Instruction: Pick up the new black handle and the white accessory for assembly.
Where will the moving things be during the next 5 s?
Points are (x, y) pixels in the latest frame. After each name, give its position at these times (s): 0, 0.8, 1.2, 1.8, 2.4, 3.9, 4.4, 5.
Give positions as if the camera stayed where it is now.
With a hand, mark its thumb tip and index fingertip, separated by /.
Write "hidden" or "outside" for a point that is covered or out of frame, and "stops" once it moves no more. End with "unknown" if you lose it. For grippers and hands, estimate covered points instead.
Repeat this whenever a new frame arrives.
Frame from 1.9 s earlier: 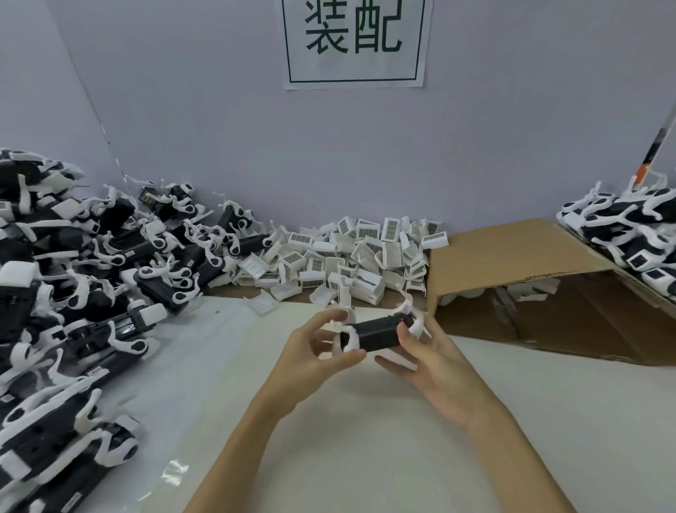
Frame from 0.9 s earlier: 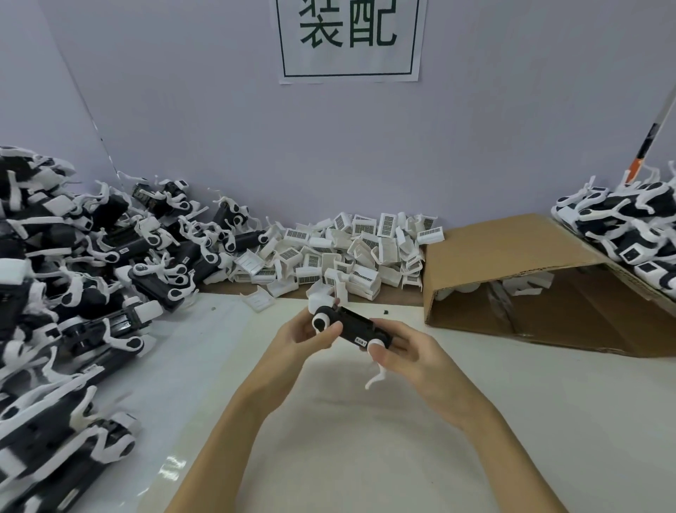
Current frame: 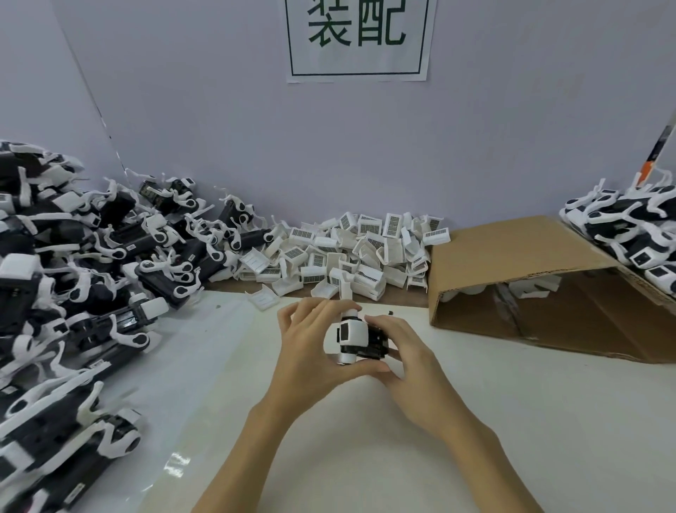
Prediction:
black handle with white arms: (361, 338) (311, 339) (302, 331) (319, 339) (341, 347) (330, 355) (361, 338) (381, 332)
white cover with barcode: hidden (342, 291) (343, 286) (369, 326) (341, 339) (326, 357) (366, 340) (390, 329)
left hand: (388, 358)/(358, 311) (266, 308)/(293, 321) (263, 314)/(288, 317) (278, 316)/(304, 324) (295, 306)/(324, 328) (306, 297)/(315, 326) (355, 323)/(356, 312) (381, 341)/(356, 302)
right hand: (370, 362)/(366, 316) (346, 334)/(341, 314) (344, 299)/(337, 272) (379, 327)/(379, 314) (343, 352)/(353, 328) (333, 359)/(330, 344) (362, 354)/(364, 334) (382, 344)/(384, 312)

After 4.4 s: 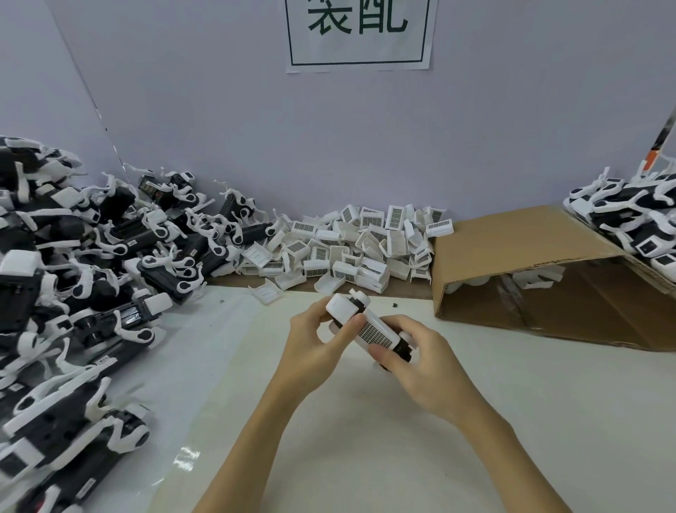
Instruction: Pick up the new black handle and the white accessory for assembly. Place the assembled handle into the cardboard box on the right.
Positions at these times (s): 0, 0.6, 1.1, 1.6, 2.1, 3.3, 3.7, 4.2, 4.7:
black handle with white arms: (368, 330) (387, 324) (376, 323) (368, 327) (659, 93) hidden hidden hidden hidden
white cover with barcode: (373, 332) (397, 321) (389, 321) (381, 321) (670, 99) hidden hidden hidden hidden
black handle with white arms: (165, 277) (165, 277) (165, 277) (165, 277) (165, 277) (201, 258) (379, 308) (379, 317) (376, 320)
left hand: (362, 315)/(361, 304) (388, 332)/(362, 295) (380, 318)/(364, 310) (334, 294)/(347, 314) (296, 296)/(328, 320) (219, 267)/(235, 249) (342, 297)/(353, 284) (361, 316)/(345, 293) (361, 339)/(355, 289)
right hand: (369, 346)/(370, 326) (388, 336)/(389, 304) (385, 344)/(375, 310) (369, 345)/(373, 318) (565, 167)/(528, 180) (361, 326)/(344, 330) (418, 293)/(394, 289) (403, 307)/(388, 311) (435, 285)/(386, 305)

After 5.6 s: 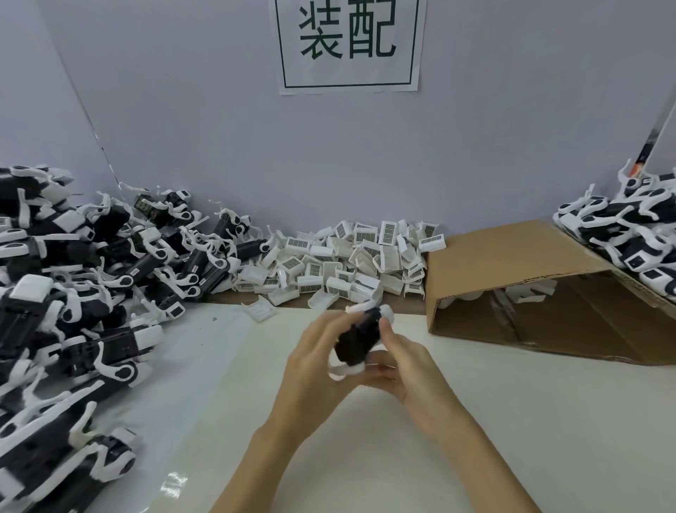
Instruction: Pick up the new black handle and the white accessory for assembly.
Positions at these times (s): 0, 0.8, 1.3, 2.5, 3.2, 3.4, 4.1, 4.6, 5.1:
black handle with white arms: (359, 337) (363, 347) (347, 351) (297, 358) (314, 361) (321, 363) (322, 367) (343, 351) (349, 351)
white cover with barcode: (322, 299) (322, 299) (322, 299) (318, 299) (371, 329) (346, 323) (327, 361) (348, 342) (356, 340)
left hand: (375, 360)/(360, 309) (341, 319)/(348, 317) (330, 319)/(341, 342) (254, 321)/(294, 336) (266, 321)/(306, 339) (273, 320)/(312, 340) (276, 326)/(313, 342) (316, 309)/(345, 338) (335, 317)/(349, 347)
right hand: (379, 319)/(360, 335) (353, 365)/(354, 324) (369, 331)/(368, 332) (353, 319)/(322, 290) (354, 338)/(368, 300) (345, 343)/(362, 316) (323, 389)/(325, 354) (344, 367)/(350, 332) (354, 368)/(360, 330)

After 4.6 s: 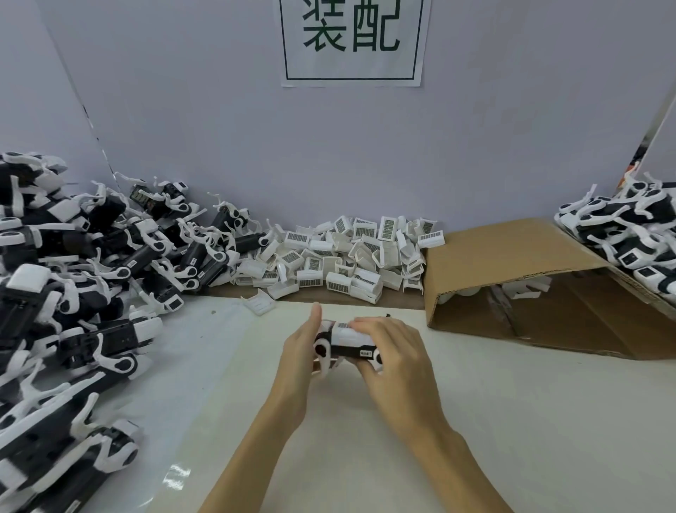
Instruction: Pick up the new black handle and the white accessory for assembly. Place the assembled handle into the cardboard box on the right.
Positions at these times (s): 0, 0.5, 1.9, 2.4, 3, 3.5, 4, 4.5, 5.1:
black handle with white arms: (349, 344) (354, 343) (354, 339) (359, 336) (366, 338) (636, 148) hidden hidden hidden
white cover with barcode: (351, 335) (359, 334) (365, 340) (371, 333) hidden hidden hidden hidden hidden
black handle with white arms: (211, 272) (211, 272) (211, 272) (211, 272) (211, 272) (211, 272) (211, 272) (212, 264) (316, 281)
left hand: (319, 302)/(347, 332) (338, 310)/(351, 340) (357, 333)/(347, 323) (355, 329)/(355, 320) (340, 313)/(353, 325) (306, 313)/(329, 332) (270, 296)/(264, 296) (224, 271)/(217, 251) (308, 277)/(296, 270)
right hand: (346, 360)/(353, 325) (356, 361)/(362, 324) (362, 344)/(361, 322) (362, 354)/(368, 321) (366, 354)/(367, 330) (512, 219)/(486, 212) (370, 331)/(352, 333) (363, 332)/(347, 339) (354, 331)/(378, 288)

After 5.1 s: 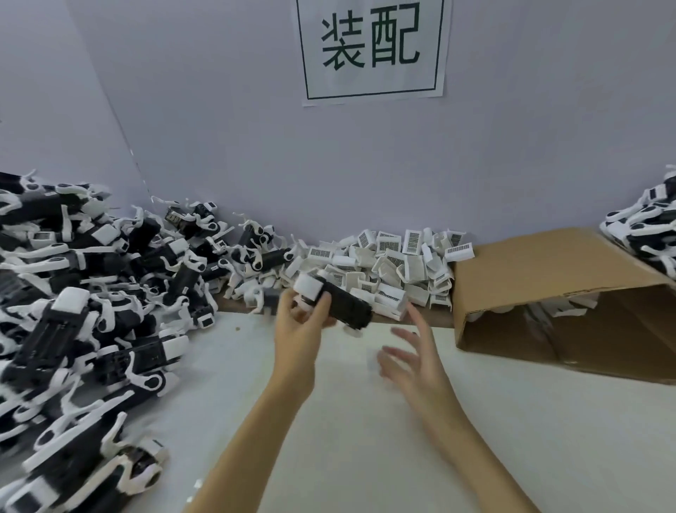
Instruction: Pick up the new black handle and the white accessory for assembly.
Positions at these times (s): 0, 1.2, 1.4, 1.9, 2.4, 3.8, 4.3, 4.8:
black handle with white arms: (336, 301) (377, 355) (366, 361) (373, 366) (376, 356) (343, 370) (357, 375) (357, 370)
white cover with barcode: hidden hidden hidden hidden hidden (416, 355) (366, 364) (367, 360)
left hand: (328, 296)/(317, 289) (330, 313)/(357, 302) (343, 317)/(366, 332) (356, 341)/(355, 309) (386, 355)/(373, 310) (312, 333)/(322, 356) (325, 328)/(343, 353) (361, 332)/(353, 350)
right hand: (376, 353)/(402, 308) (394, 381)/(399, 323) (386, 388)/(386, 326) (408, 343)/(396, 344) (376, 377)/(390, 342) (432, 337)/(416, 333) (358, 377)/(362, 342) (374, 385)/(368, 334)

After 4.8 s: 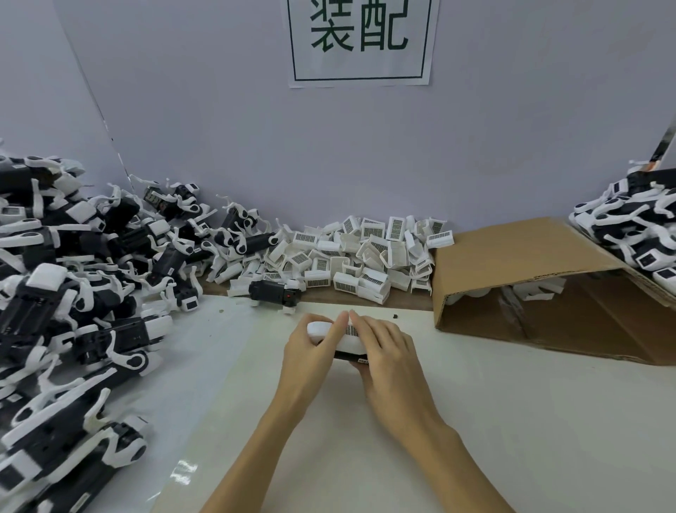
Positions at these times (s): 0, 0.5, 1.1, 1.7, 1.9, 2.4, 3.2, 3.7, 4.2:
black handle with white arms: (342, 342) (354, 340) (363, 348) (358, 346) (356, 343) (358, 346) (367, 332) (370, 328) (511, 197)
white cover with barcode: (351, 337) (358, 336) (365, 355) (367, 354) (366, 348) (366, 339) (375, 329) (382, 323) hidden
left hand: (345, 310)/(337, 328) (346, 321)/(349, 321) (356, 349)/(360, 318) (359, 349)/(356, 316) (359, 344)/(356, 313) (352, 326)/(349, 321) (388, 340)/(367, 304) (361, 314)/(368, 320) (289, 309)/(319, 326)
right hand: (357, 361)/(352, 313) (368, 335)/(356, 310) (371, 362)/(367, 342) (359, 366)/(363, 341) (360, 359)/(362, 340) (364, 359)/(365, 330) (368, 349)/(366, 312) (370, 348)/(370, 305) (510, 206)/(482, 210)

